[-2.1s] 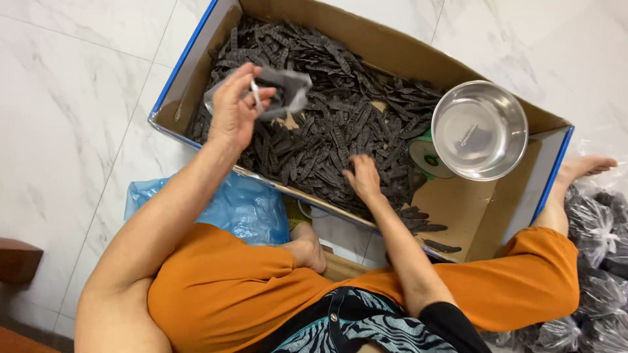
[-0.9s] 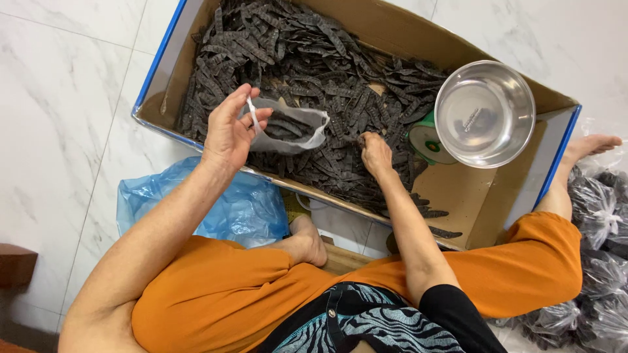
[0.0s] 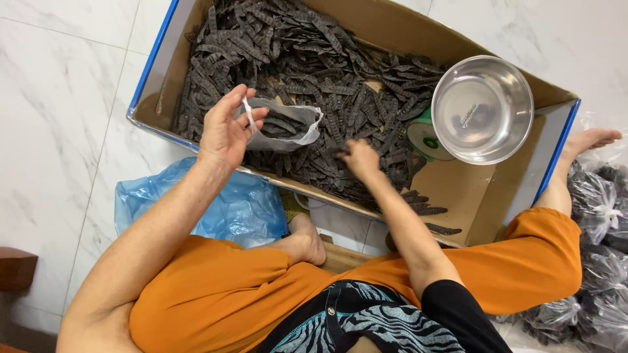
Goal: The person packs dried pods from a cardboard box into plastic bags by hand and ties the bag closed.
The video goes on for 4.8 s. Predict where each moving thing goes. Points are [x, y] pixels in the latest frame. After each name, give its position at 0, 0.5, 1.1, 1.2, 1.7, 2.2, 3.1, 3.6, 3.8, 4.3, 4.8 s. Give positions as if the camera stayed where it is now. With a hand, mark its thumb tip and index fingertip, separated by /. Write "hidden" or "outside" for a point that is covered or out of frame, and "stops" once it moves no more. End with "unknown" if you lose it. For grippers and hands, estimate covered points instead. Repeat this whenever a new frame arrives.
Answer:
small clear plastic bag: [282, 126] [289, 126] [308, 153] [309, 152] [301, 155] [299, 157] [310, 152] stops
handful of dark dried pods: hidden hidden [369, 162] [387, 163] [326, 137] hidden hidden hidden hidden hidden hidden
left hand: [235, 96]/[243, 86] [247, 95]/[254, 84] [266, 130]/[275, 127] [264, 130]/[274, 127] [271, 130]/[279, 128] [272, 131]/[280, 129] [268, 129]/[276, 125] stops
right hand: [340, 156]/[350, 149] [315, 174]/[328, 154] [371, 170]/[376, 163] [379, 167]/[386, 160] [320, 143]/[321, 134] [319, 153]/[316, 146] [348, 170]/[358, 152] [396, 150]/[396, 147] [395, 160]/[397, 154] [390, 179]/[399, 163] [406, 166]/[413, 156]

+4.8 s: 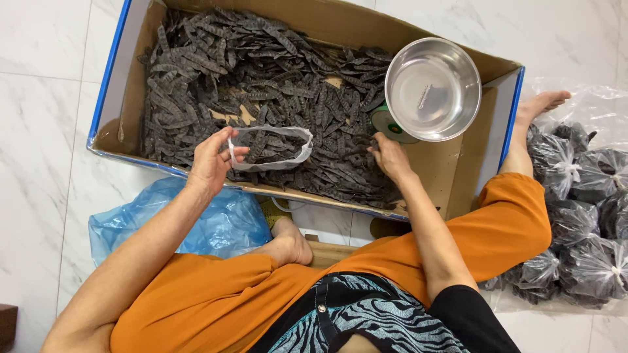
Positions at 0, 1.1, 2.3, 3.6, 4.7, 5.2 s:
right hand: [369, 149]/[374, 139] [344, 166]/[351, 156] [341, 167]/[347, 160] [344, 166]/[354, 151] [381, 179]/[384, 170] [291, 146]/[293, 141]

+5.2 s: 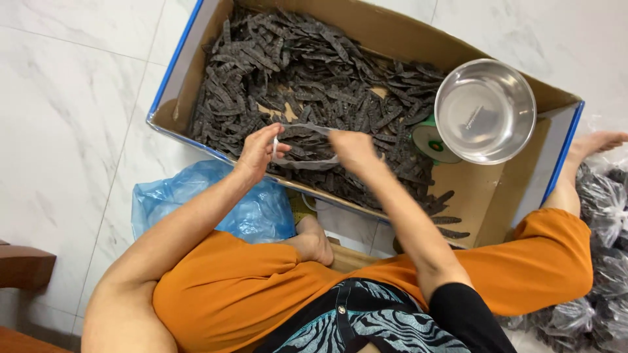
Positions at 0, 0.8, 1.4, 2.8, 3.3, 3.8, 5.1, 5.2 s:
small clear plastic bag: [305, 147] [313, 149] [314, 147] [310, 150] [309, 147] [315, 154] [523, 108] [522, 109]
left hand: [273, 128]/[279, 125] [275, 129]/[278, 124] [274, 127]/[279, 123] [278, 131]/[279, 126] [275, 131]/[277, 126] [276, 123]/[282, 123] [530, 60]/[518, 31] [532, 62]/[519, 33]
right hand: [333, 147]/[336, 142] [379, 211]/[387, 190] [391, 171]/[393, 160] [345, 161]/[349, 151] [337, 149]/[349, 141] [361, 146]/[363, 144] [604, 123]/[609, 112] [600, 122]/[606, 111]

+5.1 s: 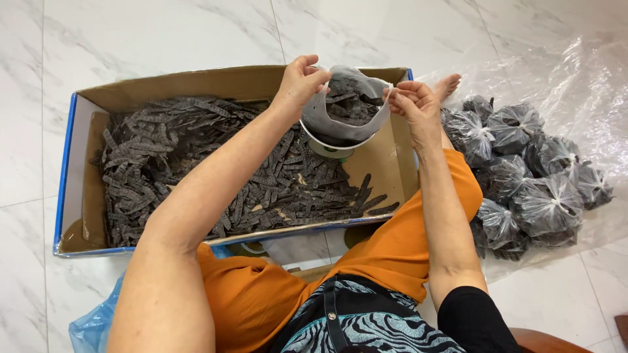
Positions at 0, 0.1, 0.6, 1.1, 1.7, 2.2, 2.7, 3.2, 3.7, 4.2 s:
small clear plastic bag: [348, 106] [348, 107] [345, 108] [258, 181] [262, 216] [269, 212] [266, 209] [261, 212] [256, 209] [254, 211]
few dark dried pods: hidden hidden hidden hidden hidden hidden hidden [332, 197] [257, 192] hidden
left hand: [328, 74]/[315, 57] [330, 75]/[317, 58] [324, 79]/[312, 51] [217, 154]/[214, 126] [229, 215]/[226, 218] [230, 202]/[239, 206] [221, 202]/[230, 204] [222, 203]/[233, 201] [218, 199]/[229, 193] [217, 202]/[228, 197]
right hand: [399, 94]/[399, 85] [397, 94]/[397, 86] [390, 86]/[393, 74] [300, 161]/[296, 150] [316, 202]/[311, 183] [327, 206]/[325, 200] [322, 218]/[318, 187] [330, 199]/[329, 194] [262, 187]/[261, 178] [274, 191]/[272, 188]

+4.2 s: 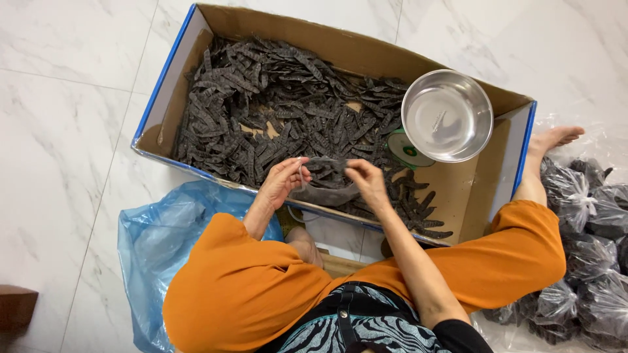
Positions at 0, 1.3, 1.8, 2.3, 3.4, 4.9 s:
small clear plastic bag: [325, 182] [336, 182] [340, 193] [337, 195] [338, 194] [335, 185]
left hand: [297, 160]/[307, 159] [332, 182]/[332, 180] [338, 184]/[340, 176] [333, 177]/[330, 175] [337, 187]/[335, 188] [347, 186]/[343, 188]
right hand: [349, 171]/[348, 167] [332, 199]/[330, 195] [342, 180]/[336, 174] [336, 184]/[332, 172] [342, 184]/[343, 183] [351, 190]/[352, 187]

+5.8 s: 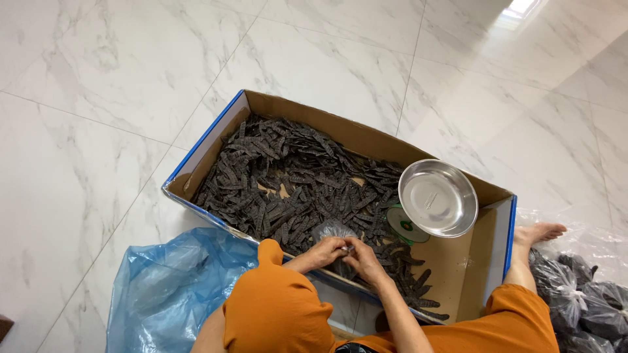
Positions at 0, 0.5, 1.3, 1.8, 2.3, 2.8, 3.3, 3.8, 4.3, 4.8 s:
left hand: [345, 251]/[346, 248] [344, 250]/[342, 248] [339, 250]/[338, 244] [338, 249]/[336, 244] stops
right hand: [343, 258]/[342, 243] [347, 252]/[346, 247] [343, 248]/[346, 247] [339, 253]/[340, 248] [341, 241]/[345, 240] [343, 246]/[343, 243] stops

